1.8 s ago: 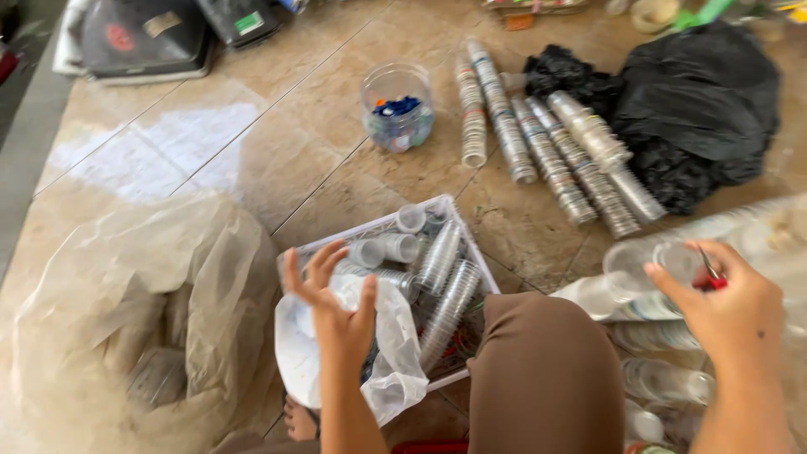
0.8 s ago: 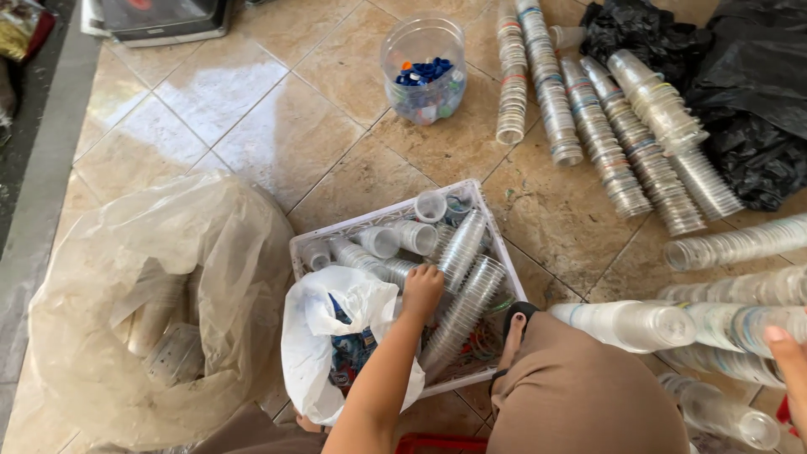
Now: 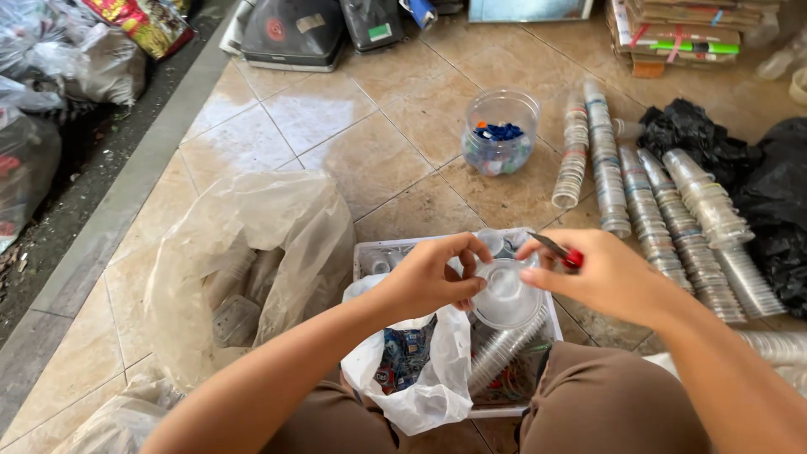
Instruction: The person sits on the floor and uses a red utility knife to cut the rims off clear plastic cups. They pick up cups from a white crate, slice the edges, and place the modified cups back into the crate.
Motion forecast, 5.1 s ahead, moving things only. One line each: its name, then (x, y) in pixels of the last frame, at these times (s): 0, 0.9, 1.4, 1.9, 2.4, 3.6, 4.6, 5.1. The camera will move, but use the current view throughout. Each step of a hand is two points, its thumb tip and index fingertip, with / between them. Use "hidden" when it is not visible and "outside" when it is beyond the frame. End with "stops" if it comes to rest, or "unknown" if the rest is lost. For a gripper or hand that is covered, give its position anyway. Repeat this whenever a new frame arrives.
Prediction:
red utility knife: (565, 256) (526, 248) (544, 245) (531, 255) (512, 275) (513, 275) (498, 300) (506, 307)
clear plastic cup: (507, 291) (461, 236) (474, 230) (441, 232) (434, 239) (406, 210) (397, 204) (402, 200)
left hand: (480, 285)/(487, 263) (436, 230)/(443, 210) (424, 216)/(450, 206) (439, 198)/(436, 206) (399, 193)/(442, 217) (425, 236)/(413, 200) (421, 231)/(402, 176) (428, 227)/(409, 177)
right hand: (533, 278)/(525, 260) (489, 234)/(492, 208) (515, 240)/(510, 218) (481, 269)/(478, 250) (471, 278)/(479, 245) (505, 240)/(494, 227) (479, 256)/(466, 267) (482, 251)/(471, 269)

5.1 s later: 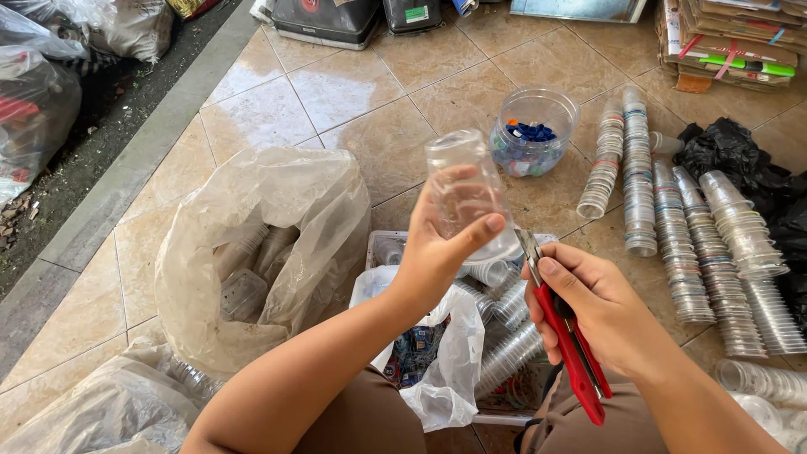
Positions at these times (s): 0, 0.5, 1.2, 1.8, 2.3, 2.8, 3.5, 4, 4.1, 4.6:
red utility knife: (562, 325) (564, 323) (555, 319) (568, 304) (560, 309) (557, 309) stops
left hand: (499, 228)/(478, 172) (497, 214)/(474, 174) (499, 199)/(464, 177) (485, 200)/(468, 183) (492, 196)/(454, 179) (499, 204)/(450, 184) (502, 202)/(444, 181) (496, 196)/(442, 181) (495, 195)/(439, 180) (480, 199)/(445, 181)
right hand: (544, 262)/(527, 278) (545, 260)/(527, 278) (541, 254)/(515, 261) (551, 235)/(533, 247) (540, 238)/(523, 249) (537, 237)/(522, 247) (535, 244)/(517, 256) (531, 242)/(514, 256) (531, 246)/(514, 260) (540, 240)/(520, 247)

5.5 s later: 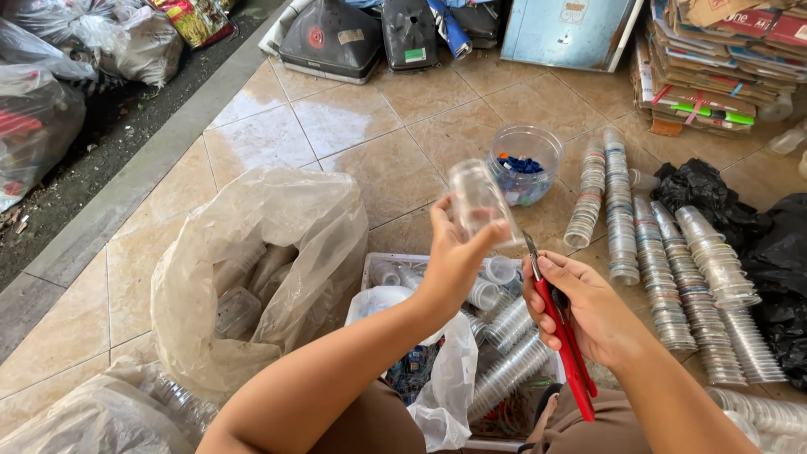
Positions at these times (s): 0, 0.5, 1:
left hand: (509, 225)/(464, 196) (506, 219)/(450, 198) (496, 218)/(449, 204)

